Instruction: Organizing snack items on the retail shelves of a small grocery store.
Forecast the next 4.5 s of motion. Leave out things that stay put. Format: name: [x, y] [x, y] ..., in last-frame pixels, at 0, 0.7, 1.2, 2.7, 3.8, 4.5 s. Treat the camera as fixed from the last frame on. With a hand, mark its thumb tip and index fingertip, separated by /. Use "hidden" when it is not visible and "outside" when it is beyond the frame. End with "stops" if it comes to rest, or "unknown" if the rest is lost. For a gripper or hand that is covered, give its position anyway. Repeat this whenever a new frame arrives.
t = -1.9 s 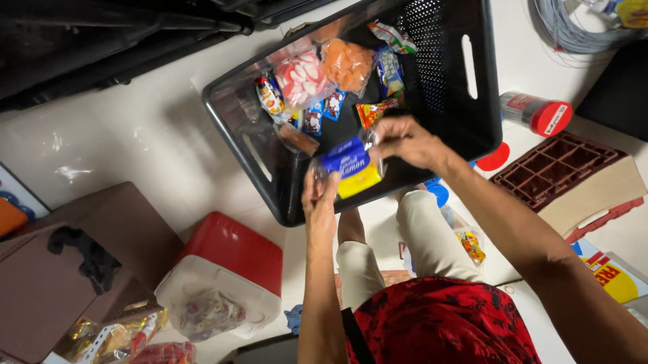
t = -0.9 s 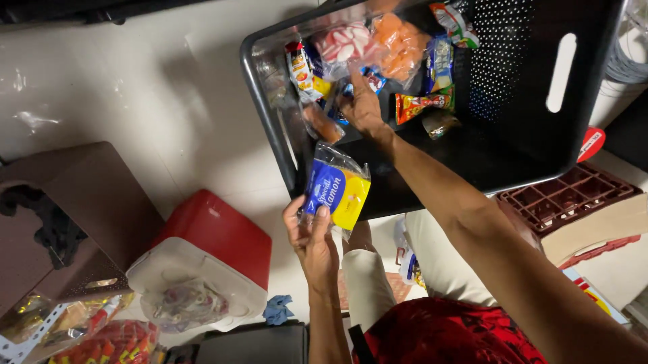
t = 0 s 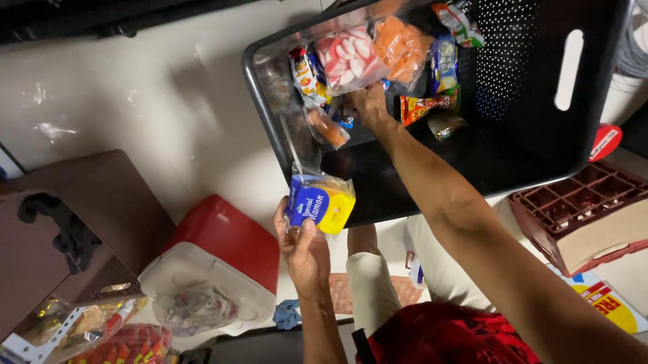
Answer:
blue and yellow Special Mamon packet: [321, 202] [297, 226] [328, 246] [314, 319] [249, 270] [284, 273]
blue and yellow Special Mamon packet: hidden [354, 141] [358, 204] [374, 211] [327, 261] [359, 263]
left hand: [310, 222]/[288, 198] [276, 243]/[277, 212] [307, 267]/[305, 224] [278, 362]/[289, 246] [230, 306]/[246, 233] [250, 304]/[262, 240]
right hand: [348, 80]/[347, 84] [392, 129]/[388, 122] [414, 199]/[401, 177] [376, 262]/[358, 187] [415, 261]/[411, 255] [378, 281]/[346, 197]

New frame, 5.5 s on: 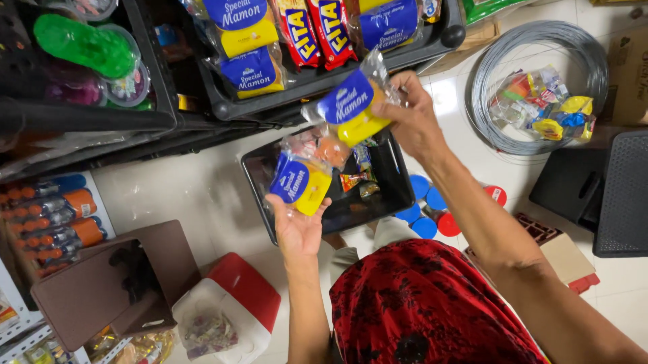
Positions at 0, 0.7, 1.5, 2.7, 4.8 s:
blue and yellow Special Mamon packet: [300, 182] [308, 172] [314, 170] [324, 177] hidden
blue and yellow Special Mamon packet: [353, 105] [335, 55] [322, 54] stops
left hand: [267, 198]/[291, 178] [274, 186]/[292, 167] [278, 183]/[296, 164] [282, 182]/[300, 174] [346, 88]/[328, 49]
right hand: [377, 109]/[391, 87] [357, 67]/[381, 33] [340, 154]/[337, 134] [356, 172]/[357, 160] unknown

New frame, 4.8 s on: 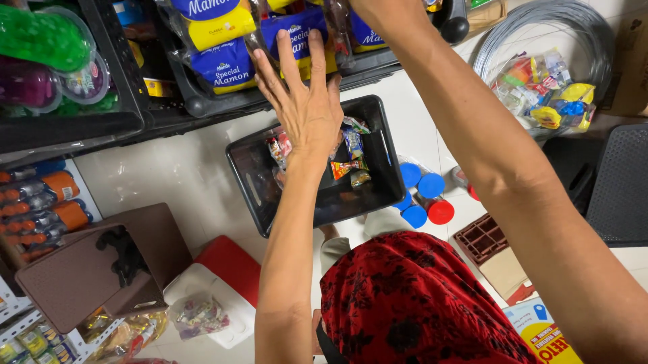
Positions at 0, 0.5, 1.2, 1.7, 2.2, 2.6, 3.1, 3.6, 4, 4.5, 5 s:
blue Cream-O cookie pack: hidden hidden hidden [294, 170] [294, 170] [294, 170] [294, 170] [292, 179] [291, 187] [289, 196] [301, 223]
left hand: [338, 78]/[317, 35] [340, 79]/[325, 34] [303, 145]/[280, 122] [292, 205]/[267, 189] [293, 226]/[280, 210] [289, 233]/[281, 218] [290, 231]/[287, 218] [290, 229]/[288, 217] [292, 226]/[291, 216] [286, 223]/[278, 211] [308, 223]/[288, 203]

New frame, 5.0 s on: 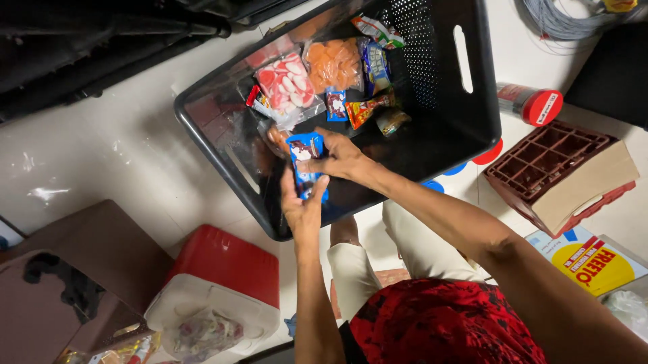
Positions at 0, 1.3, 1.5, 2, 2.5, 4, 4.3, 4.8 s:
blue Cream-O cookie pack: [307, 164] [288, 169] [287, 179] [289, 213] [283, 276] outside [248, 311] [298, 207]
blue Cream-O cookie pack: [336, 104] [331, 88] [329, 90] [341, 152] [344, 193] [301, 246] [322, 163] [328, 99]
left hand: [323, 179]/[292, 161] [305, 184]/[282, 168] [305, 188]/[281, 172] [308, 200]/[288, 185] [309, 222]/[292, 206] [280, 252]/[267, 218] [278, 204]/[268, 169] [326, 153]/[289, 110]
right hand: [300, 171]/[303, 150] [325, 113]/[324, 105] [324, 124]/[322, 122] [336, 143]/[344, 129] [345, 175]/[336, 152] [326, 249]/[307, 215] [341, 180]/[319, 135] [346, 127]/[323, 86]

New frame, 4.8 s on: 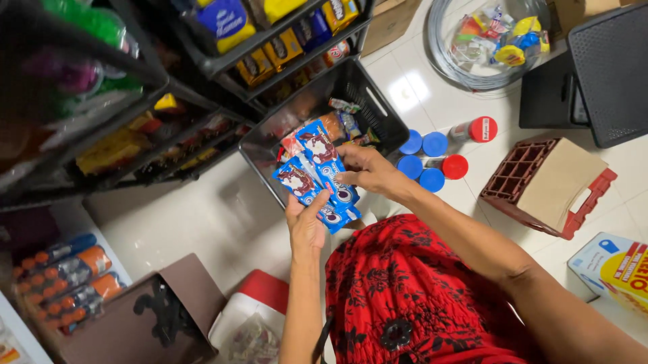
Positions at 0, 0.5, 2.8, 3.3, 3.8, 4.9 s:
blue Cream-O cookie pack: [312, 194] [325, 145] outside outside outside outside
blue Cream-O cookie pack: [328, 165] [336, 113] outside outside hidden outside
left hand: [328, 192]/[309, 170] [341, 140]/[323, 121] outside outside outside outside
right hand: [338, 179]/[328, 159] [347, 136]/[336, 113] outside outside outside outside

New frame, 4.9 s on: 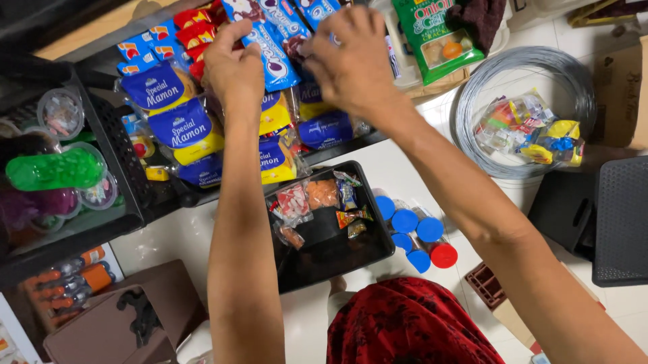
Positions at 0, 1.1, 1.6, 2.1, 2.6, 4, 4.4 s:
blue Cream-O cookie pack: [261, 42] [284, 47] [292, 57] [283, 59] [326, 91] [351, 93] [364, 85]
blue Cream-O cookie pack: [316, 14] [318, 29] [367, 61] [342, 82] [365, 123] hidden hidden
left hand: [256, 44]/[247, 22] [281, 45]/[271, 22] [287, 47]/[245, 12] [281, 50]/[222, 18] [344, 97]/[313, 59] [293, 166]/[249, 162] [293, 165]/[254, 162]
right hand: [315, 64]/[310, 51] [335, 31]/[339, 25] [381, 79]/[390, 44] [365, 115]/[372, 91] [347, 80]/[343, 44] [367, 132]/[388, 72] [364, 124]/[384, 87]

